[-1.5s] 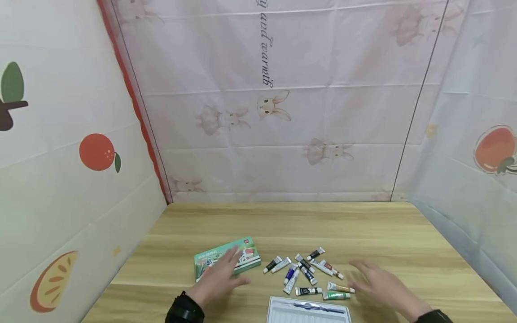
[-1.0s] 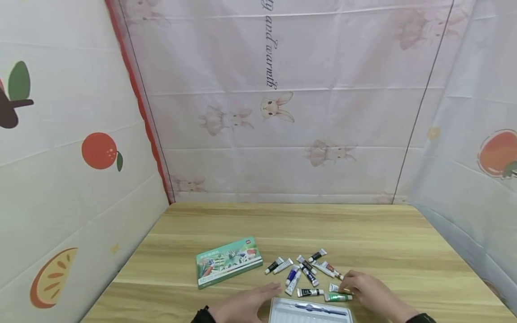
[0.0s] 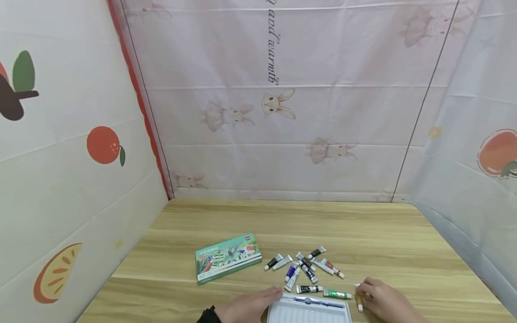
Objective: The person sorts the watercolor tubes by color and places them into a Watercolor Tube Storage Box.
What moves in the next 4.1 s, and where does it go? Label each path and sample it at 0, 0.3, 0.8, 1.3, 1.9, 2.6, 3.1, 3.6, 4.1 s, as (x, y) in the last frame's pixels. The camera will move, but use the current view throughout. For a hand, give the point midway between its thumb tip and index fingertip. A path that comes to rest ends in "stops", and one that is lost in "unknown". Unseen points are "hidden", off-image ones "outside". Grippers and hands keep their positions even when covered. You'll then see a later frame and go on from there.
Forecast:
yellow ochre paint tube: (359, 298) (358, 301) (357, 302) (352, 302) hidden hidden hidden (340, 319) (340, 319)
right hand: (354, 300) (351, 303) (349, 304) (344, 304) (328, 319) outside outside (333, 309) (334, 276)

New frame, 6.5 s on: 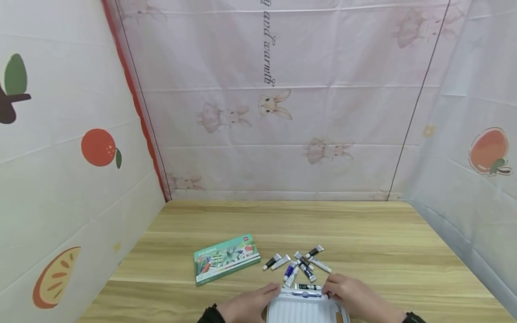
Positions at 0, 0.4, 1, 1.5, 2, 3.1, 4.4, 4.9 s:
red paint tube: (328, 295) (324, 305) (325, 318) (332, 318) (333, 317) (332, 312) stops
right hand: (322, 296) (317, 306) (318, 319) outside outside (324, 305) (307, 254) (309, 255)

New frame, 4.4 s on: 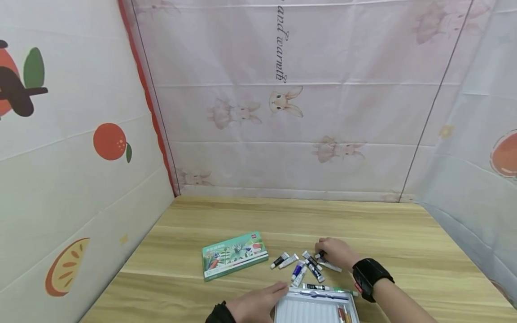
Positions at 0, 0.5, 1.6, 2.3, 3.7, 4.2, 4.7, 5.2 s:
dark brown paint tube: (322, 254) (324, 254) (322, 281) (327, 305) (337, 317) stops
right hand: (316, 254) (317, 256) (316, 282) (319, 306) outside outside (283, 259) (272, 262)

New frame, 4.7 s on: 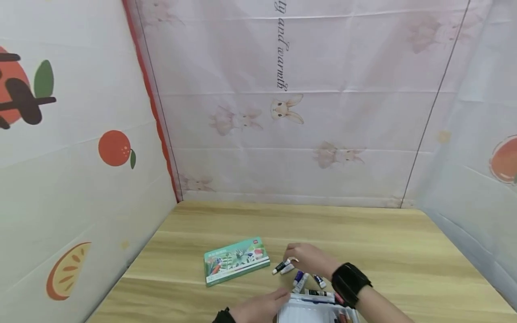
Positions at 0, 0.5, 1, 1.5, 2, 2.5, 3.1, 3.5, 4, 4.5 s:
dark green paint tube: (281, 266) (278, 267) (282, 266) (290, 270) (300, 285) (309, 298) (318, 313) (322, 318) (324, 321) outside
right hand: (284, 264) (274, 267) (277, 266) (284, 272) (294, 287) (302, 299) (309, 316) (314, 321) outside outside

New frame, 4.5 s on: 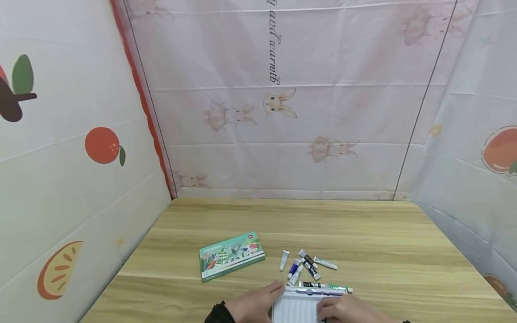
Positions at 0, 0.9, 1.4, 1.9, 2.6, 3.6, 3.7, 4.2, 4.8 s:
black paint tube: (311, 284) (309, 286) (309, 288) (306, 291) (304, 286) (311, 308) (312, 311) (316, 316) (316, 316)
right hand: (316, 322) (313, 296) (303, 286) (299, 291) (298, 287) (304, 311) (304, 314) stops

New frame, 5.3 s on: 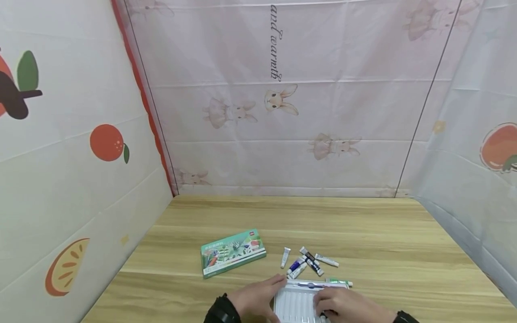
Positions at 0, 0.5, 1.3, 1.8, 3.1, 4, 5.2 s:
bright green paint tube: (339, 282) (339, 282) (334, 278) (334, 280) (320, 285) (311, 313) (318, 309)
right hand: (315, 315) (314, 313) (328, 279) (329, 280) (315, 285) (303, 316) (312, 319)

